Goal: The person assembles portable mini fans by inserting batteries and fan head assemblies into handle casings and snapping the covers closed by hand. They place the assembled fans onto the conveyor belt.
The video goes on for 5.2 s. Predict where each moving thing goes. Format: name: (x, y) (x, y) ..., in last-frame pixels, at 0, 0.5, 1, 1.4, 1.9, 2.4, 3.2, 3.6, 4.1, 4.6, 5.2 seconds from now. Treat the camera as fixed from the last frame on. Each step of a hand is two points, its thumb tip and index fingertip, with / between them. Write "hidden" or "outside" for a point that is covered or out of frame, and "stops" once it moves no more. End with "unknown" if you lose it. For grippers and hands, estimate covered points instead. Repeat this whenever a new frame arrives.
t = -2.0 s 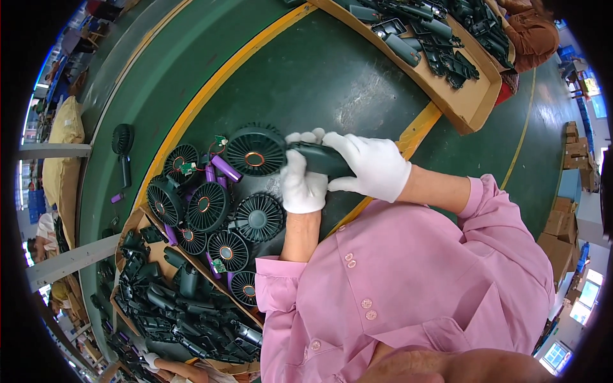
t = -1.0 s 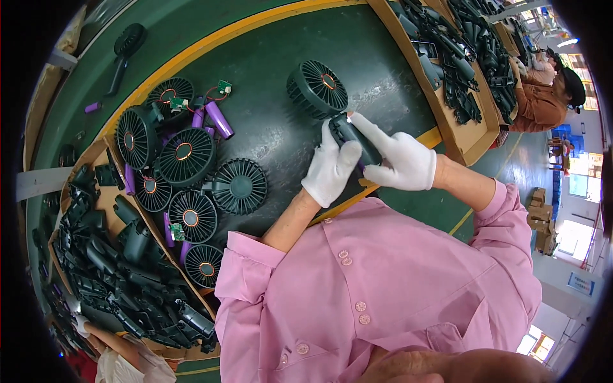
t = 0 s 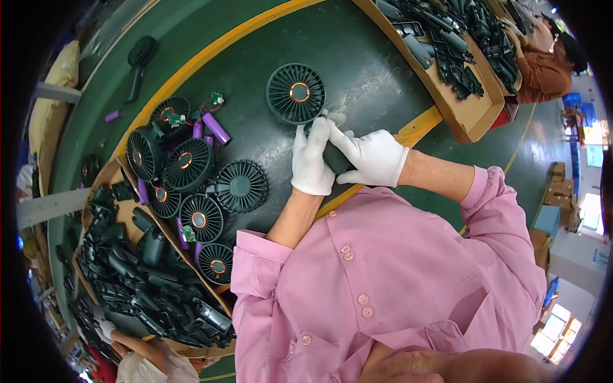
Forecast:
dark green handheld mini fan: (308, 117) (284, 126) (277, 126) (286, 110) (292, 103) outside outside stops
round dark green fan head: (90, 169) (90, 169) (90, 169) (90, 169) (90, 169) (90, 169) (68, 155) (306, 94) (315, 128) (326, 93) (323, 104)
purple cylindrical battery: (113, 116) (113, 116) (113, 116) (113, 116) (113, 116) (113, 116) (133, 78) (314, 150) (337, 201) (335, 185) (335, 185)
dark green handle casing: hidden hidden hidden hidden hidden hidden (137, 232) (137, 232) (137, 232) (137, 232) (145, 221)
left hand: (319, 121)/(325, 112) (308, 138)/(313, 114) (301, 130)/(302, 112) (318, 123)/(311, 101) (315, 120)/(310, 100) (321, 118)/(317, 104) (312, 103)/(314, 92) (293, 98)/(324, 88) (343, 107)/(328, 97) (277, 142)/(242, 106) (152, 229)/(136, 223)
right hand: (345, 175)/(328, 120) (333, 165)/(337, 147) (315, 159)/(323, 139) (326, 148)/(325, 146) (323, 147)/(323, 147) (288, 2)/outside (171, 52)/(168, 64) (334, 133)/(322, 137) (344, 182)/(340, 176) (355, 69)/(335, 66) (351, 81)/(324, 74)

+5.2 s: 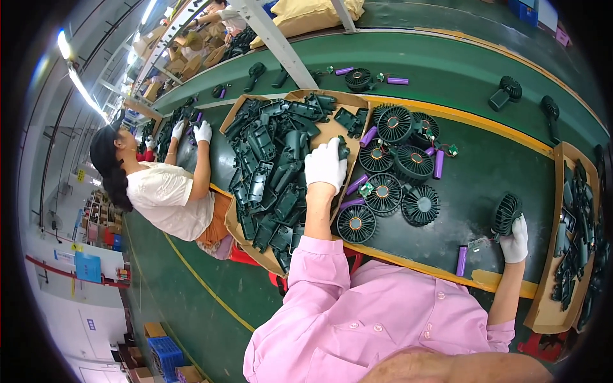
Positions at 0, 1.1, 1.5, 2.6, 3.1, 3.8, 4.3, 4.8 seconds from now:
round dark green fan head: (507, 213) (513, 199) (480, 200) (504, 199) (504, 205) (484, 177) (484, 175) (479, 164)
purple cylindrical battery: (462, 260) (476, 262) (470, 258) (474, 262) (475, 264) (474, 251) (486, 257) (488, 258)
dark green handle casing: (342, 149) (473, 232) (475, 232) (480, 232) (474, 243) (465, 223) (474, 230) (476, 223)
left hand: (338, 158)/(334, 142) (483, 226)/(489, 221) (471, 227)/(482, 220) (482, 240)/(483, 235) (487, 229)/(485, 237) (473, 192)/(478, 210) (485, 203)/(490, 213) (484, 197)/(491, 205)
right hand: (517, 220)/(508, 202) (512, 204)/(521, 190) (471, 232)/(483, 206) (502, 206)/(502, 191) (501, 204)/(506, 194) (474, 239)/(484, 228) (491, 228)/(493, 231) (493, 244)/(491, 241)

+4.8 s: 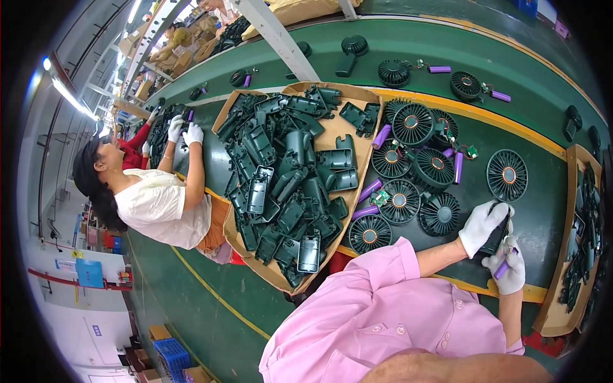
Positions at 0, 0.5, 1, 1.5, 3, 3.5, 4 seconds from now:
round dark green fan head: (507, 175) (506, 186) (513, 201) (509, 208) (509, 208) (509, 205) (505, 199)
purple cylindrical battery: (504, 267) hidden hidden hidden hidden hidden (513, 243)
dark green handle casing: (495, 233) (490, 236) (487, 252) (486, 254) (485, 255) (488, 251) (487, 249)
left hand: (504, 205)/(509, 213) (505, 209)/(505, 223) (508, 228)/(505, 238) (500, 219)/(499, 240) (495, 258)/(499, 243) (493, 252)/(503, 240) (499, 227)/(503, 229)
right hand: (509, 252)/(507, 248) (507, 248)/(505, 237) (509, 261)/(507, 245) (503, 248)/(505, 233) (498, 253)/(500, 235) (502, 248)/(506, 219) (507, 255)/(519, 231)

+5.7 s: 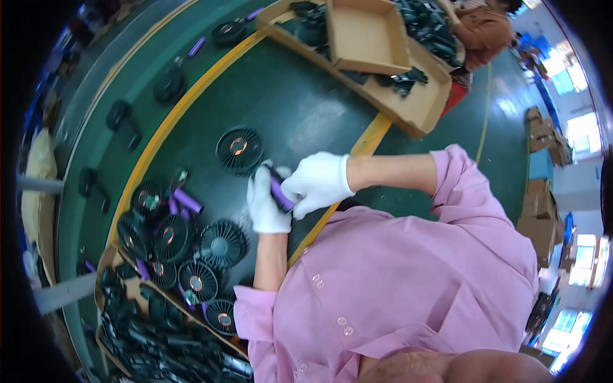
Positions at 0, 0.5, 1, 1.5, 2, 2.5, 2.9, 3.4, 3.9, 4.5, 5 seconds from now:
round dark green fan head: (239, 149) (243, 147) (248, 141) (236, 151) (232, 153) (231, 148) (236, 145) (241, 142) (244, 144) (223, 174) (223, 179)
purple cylindrical battery: (280, 194) (288, 190) (295, 172) (286, 183) (275, 194) (277, 184) (284, 177) hidden hidden hidden hidden
dark green handle casing: (279, 192) (289, 190) (296, 172) (287, 182) (276, 193) (276, 183) (281, 175) (279, 173) (279, 174) (277, 183) (278, 184)
small empty cardboard tray: (368, 34) (352, 23) (150, 105) (116, 352) (100, 328) stops
dark green handle cover: hidden hidden hidden hidden hidden (370, 30) (285, 159) (279, 168) (277, 169) (279, 177) (278, 178)
left hand: (262, 168)/(268, 164) (270, 161)/(280, 161) (274, 150)/(284, 149) (254, 186)/(265, 173) (249, 171)/(263, 165) (225, 175)/(265, 156) (230, 172)/(270, 148) (237, 170)/(277, 141) (278, 161)/(279, 152) (256, 181)/(258, 160) (260, 191)/(260, 162)
right hand: (299, 215)/(304, 198) (361, 74)/(358, 54) (266, 104)/(237, 103) (123, 326)/(120, 321) (373, 41)/(364, 33) (369, 39)/(368, 23) (292, 176)/(276, 142) (287, 177)/(271, 148) (301, 193)/(278, 151) (285, 196)/(281, 170) (275, 204)/(260, 164)

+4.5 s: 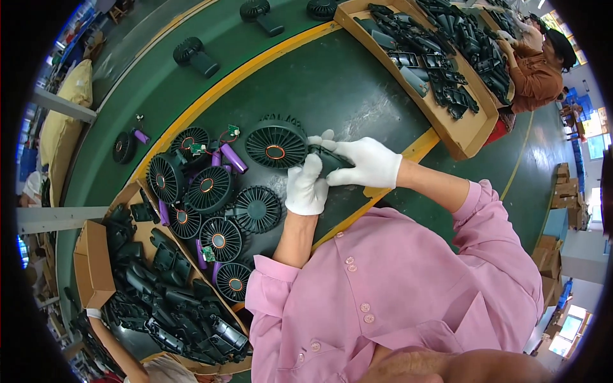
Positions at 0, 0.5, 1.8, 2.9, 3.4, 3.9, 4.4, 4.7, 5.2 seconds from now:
round dark green fan head: (277, 144) (278, 146) (267, 133) (300, 125) (300, 137) (298, 132) (278, 141) (285, 146) (283, 139)
dark green handle casing: (328, 166) (330, 166) (315, 158) (335, 161) (339, 168) (336, 176) (328, 173) (330, 172) (324, 166)
dark green handle cover: (330, 161) (331, 160) (316, 155) (337, 157) (341, 164) (337, 174) (330, 168) (331, 168) (326, 162)
left hand: (311, 158)/(314, 140) (314, 168)/(318, 142) (299, 149)/(306, 133) (355, 162)/(334, 142) (366, 174)/(335, 145) (337, 156)/(335, 147) (310, 171)/(314, 147) (318, 176)/(317, 148) (319, 160)/(310, 143)
right hand: (332, 180)/(331, 155) (322, 185)/(315, 144) (330, 177)/(315, 140) (355, 188)/(348, 137) (363, 191)/(346, 139) (351, 201)/(334, 146) (330, 195)/(336, 167) (323, 189)/(338, 171) (314, 181)/(319, 165)

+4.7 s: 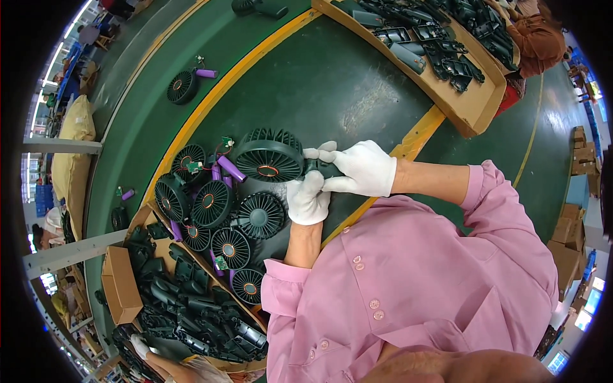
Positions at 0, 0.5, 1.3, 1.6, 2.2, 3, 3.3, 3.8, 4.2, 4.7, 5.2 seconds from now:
round dark green fan head: (269, 156) (268, 148) (242, 142) (176, 104) (155, 86) stops
dark green handle casing: (326, 171) (320, 165) (306, 149) (227, 91) (186, 85) stops
dark green handle cover: (326, 168) (321, 161) (305, 146) (224, 88) (184, 86) stops
round dark green fan head: (182, 87) (182, 87) (182, 87) (182, 87) (229, 44) (317, 135) (318, 127) (319, 104) (316, 95) (332, 101) (337, 91)
purple cylindrical battery: (206, 73) (206, 73) (206, 73) (206, 73) (234, 97) (288, 145) (301, 137) (306, 134) (308, 145) (343, 157) hidden
dark green handle casing: hidden hidden hidden hidden (172, 263) (172, 263) (172, 263) (175, 259) (255, 152) (316, 139) (324, 145)
left hand: (313, 178)/(311, 147) (314, 160)/(304, 142) (307, 153)/(293, 131) (313, 146)/(294, 130) (332, 132)/(324, 121) (332, 158)/(279, 129) (209, 216)/(186, 204) (177, 257)/(171, 252) (259, 152)/(245, 149) (343, 148)/(325, 116) (342, 144)/(338, 133)
right hand: (324, 188)/(339, 166) (314, 180)/(320, 162) (316, 167)/(308, 154) (241, 100)/(221, 79) (236, 50)/(219, 29) (334, 140)/(303, 100) (326, 119)/(310, 116) (331, 102)/(312, 103) (332, 95)/(310, 85) (339, 101)/(320, 64) (349, 85)/(336, 77)

